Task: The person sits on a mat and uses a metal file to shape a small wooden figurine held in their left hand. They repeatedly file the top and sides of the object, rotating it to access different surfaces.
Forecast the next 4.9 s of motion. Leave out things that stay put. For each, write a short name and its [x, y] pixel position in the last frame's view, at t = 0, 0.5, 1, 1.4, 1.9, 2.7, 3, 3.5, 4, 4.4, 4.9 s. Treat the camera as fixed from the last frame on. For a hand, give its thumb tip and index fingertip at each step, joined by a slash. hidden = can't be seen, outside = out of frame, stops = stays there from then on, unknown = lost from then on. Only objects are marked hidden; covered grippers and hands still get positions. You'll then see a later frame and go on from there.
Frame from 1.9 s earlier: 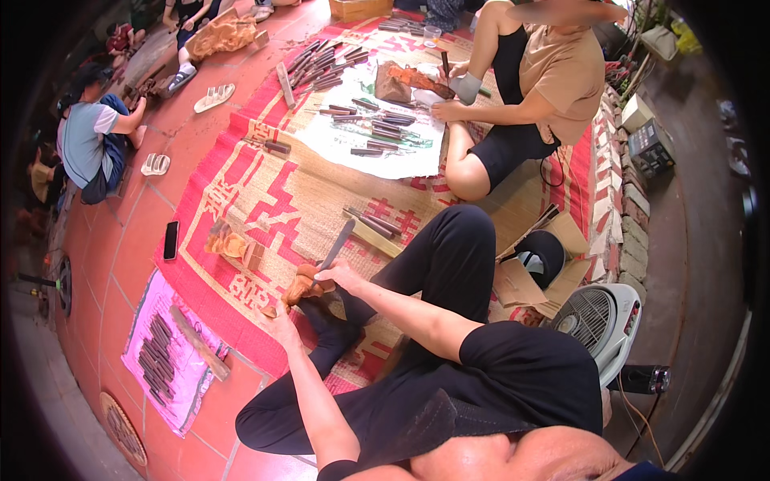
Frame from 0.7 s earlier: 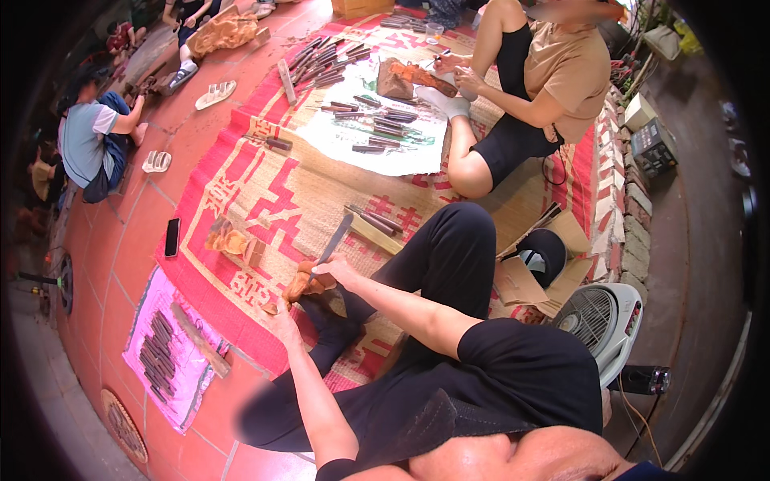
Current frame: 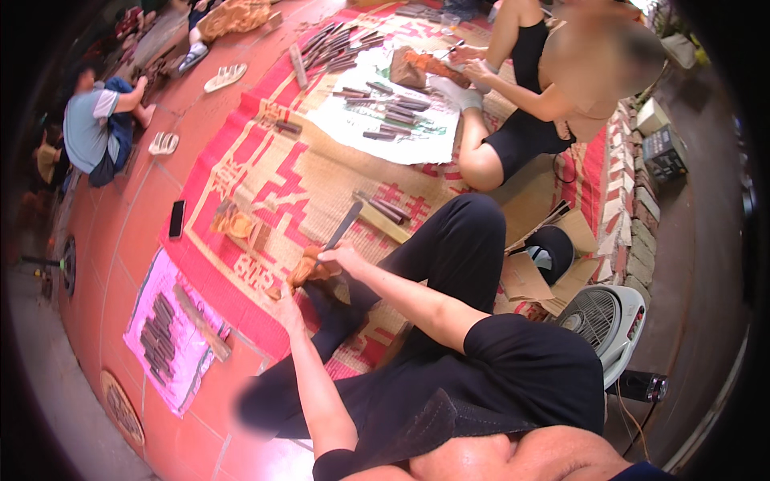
right hand: [321, 255]/[320, 253] [331, 247]/[337, 246] [325, 249]/[329, 249] [326, 247]/[330, 247] [328, 245]/[334, 245] [320, 247]/[325, 249] [324, 246]/[332, 245] stops

